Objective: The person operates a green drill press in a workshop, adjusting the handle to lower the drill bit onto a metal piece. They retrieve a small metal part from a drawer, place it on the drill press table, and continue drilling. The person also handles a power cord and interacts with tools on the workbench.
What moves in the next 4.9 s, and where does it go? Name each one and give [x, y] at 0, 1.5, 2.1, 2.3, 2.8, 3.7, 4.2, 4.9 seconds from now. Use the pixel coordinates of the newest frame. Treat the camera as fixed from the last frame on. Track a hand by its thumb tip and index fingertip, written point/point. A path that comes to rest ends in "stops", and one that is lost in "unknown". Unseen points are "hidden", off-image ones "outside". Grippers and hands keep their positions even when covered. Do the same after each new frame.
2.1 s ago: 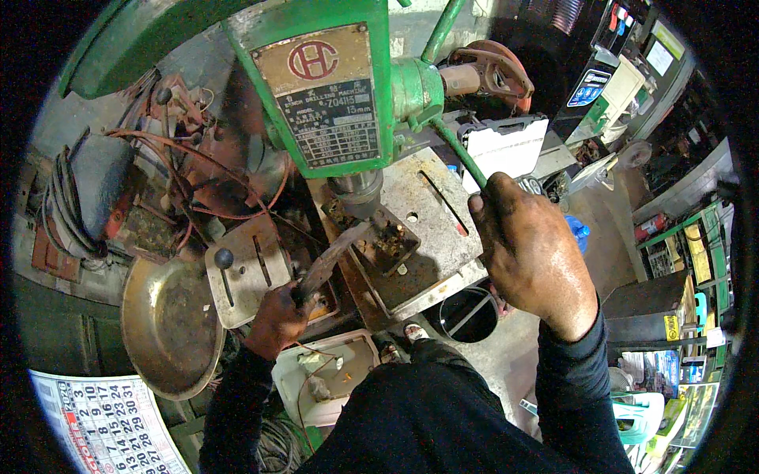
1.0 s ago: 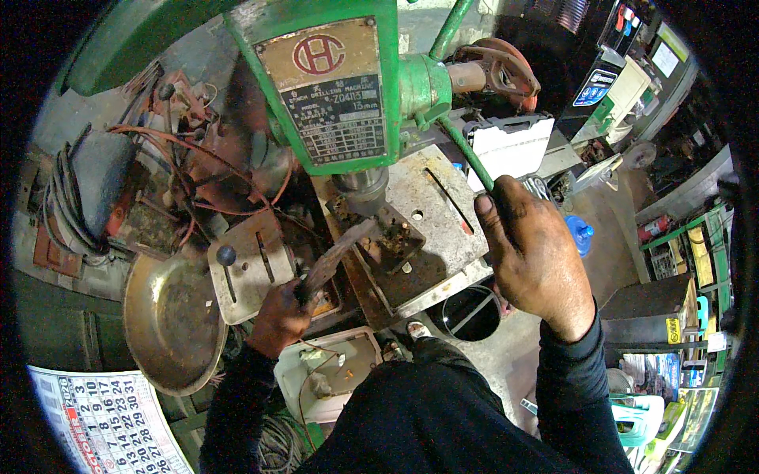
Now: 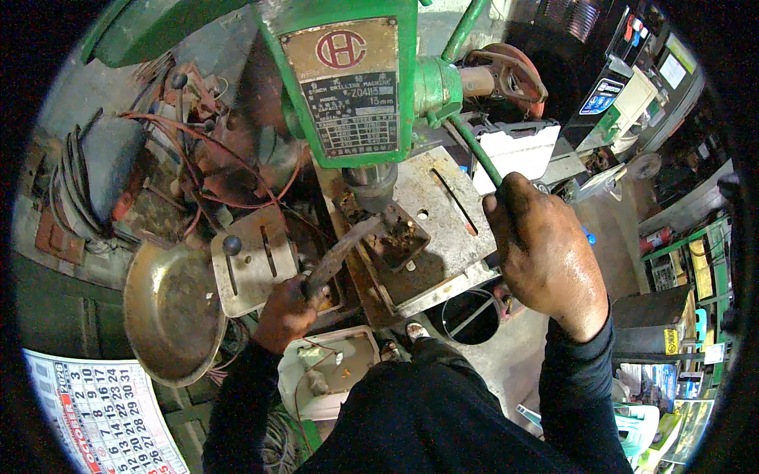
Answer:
right hand: [493, 205]/[513, 214] [482, 200]/[502, 218] [483, 192]/[505, 207] [482, 192]/[503, 205] [485, 194]/[501, 205] [488, 193]/[500, 203] [483, 195]/[499, 212] [481, 195]/[496, 212]

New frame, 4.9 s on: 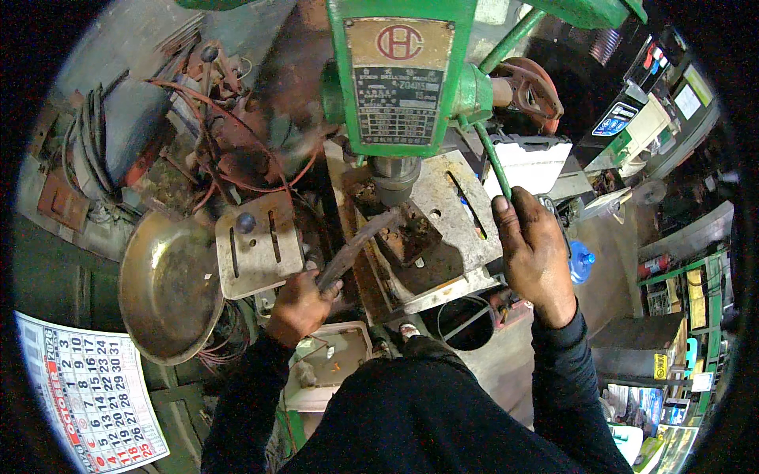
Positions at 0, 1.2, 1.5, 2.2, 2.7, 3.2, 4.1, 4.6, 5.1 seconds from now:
green drill press feed handle: [492, 158] [496, 160] [494, 159] [481, 158] [469, 157] [477, 153] stops
metal locking pliers: [347, 254] [348, 257] [348, 257] [341, 256] [336, 253] [338, 250] [340, 250] [339, 248] [332, 233]
left hand: [333, 285]/[321, 274] [336, 290]/[325, 287] [339, 285]/[323, 285] [334, 286]/[319, 280] [331, 283]/[319, 287] [334, 284]/[323, 282] [330, 284]/[326, 278] [330, 275]/[318, 274] [332, 250]/[315, 246]
right hand: [498, 199]/[509, 217] [497, 197]/[503, 215] [496, 198]/[503, 216] [486, 198]/[491, 209] [481, 197]/[485, 205] [484, 194]/[491, 205] [484, 191]/[486, 194] stops

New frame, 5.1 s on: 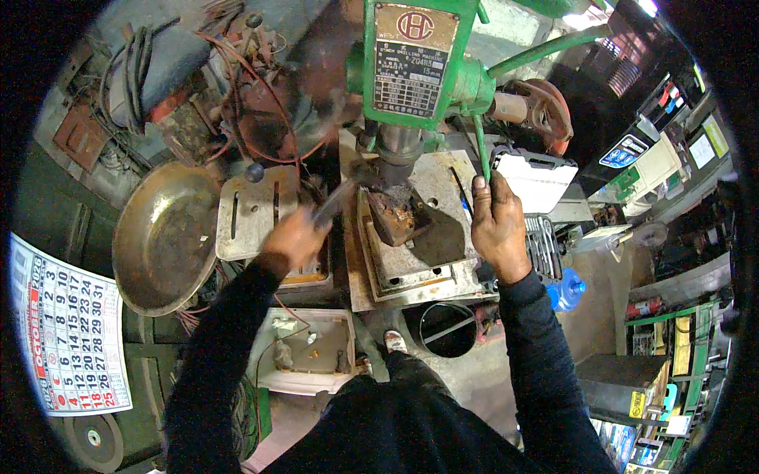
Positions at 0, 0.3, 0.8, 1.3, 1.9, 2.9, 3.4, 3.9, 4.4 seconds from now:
green drill press feed handle: [482, 148] [478, 153] [498, 142] [517, 86] [484, 167] stops
metal locking pliers: [332, 206] [338, 189] [338, 195] [327, 215] [364, 291] [457, 269] [451, 271] [443, 305] [436, 332]
small flat metal piece: [396, 193] [396, 193] [379, 178] [367, 204] [408, 258] [457, 225] [454, 227] [453, 230] [443, 230]
left hand: [329, 221]/[314, 216] [334, 208]/[326, 208] [332, 215]/[322, 211] [320, 238]/[307, 229] [353, 328]/[344, 299] [472, 321]/[486, 313] [475, 322]/[485, 312] [436, 327]/[448, 318] [441, 357]/[435, 346]
right hand: [477, 177]/[483, 187] [475, 182]/[482, 193] [506, 192]/[501, 183] [590, 48]/[547, 65] [410, 341]/[410, 338] [461, 330]/[475, 310] [466, 329]/[474, 299] [434, 388]/[454, 330] [455, 229]/[462, 218]

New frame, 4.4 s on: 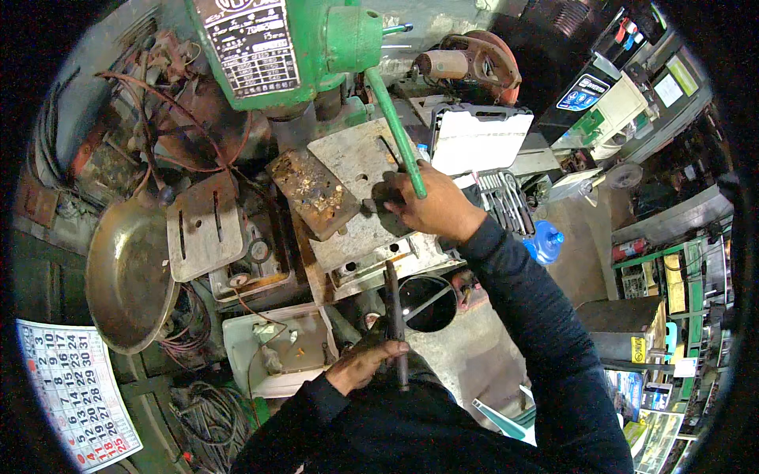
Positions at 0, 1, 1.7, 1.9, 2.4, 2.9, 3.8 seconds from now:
metal locking pliers: [396, 318] [396, 309] [396, 301] [394, 298] [396, 300] [397, 290] [390, 310]
small flat metal piece: [379, 207] [382, 217] [380, 212] [380, 214] [383, 223] [385, 223] [401, 255]
left hand: [404, 346]/[401, 331] [406, 352]/[404, 308] [404, 343]/[406, 305] [404, 342]/[405, 308] [404, 333]/[409, 307] [419, 311]/[414, 325] [401, 336]/[389, 315]
right hand: [394, 204]/[401, 190] [383, 216]/[404, 220] [386, 216]/[381, 204] [387, 217]/[385, 203] [403, 352]/[411, 309] [388, 350]/[401, 320] [366, 373]/[370, 339]

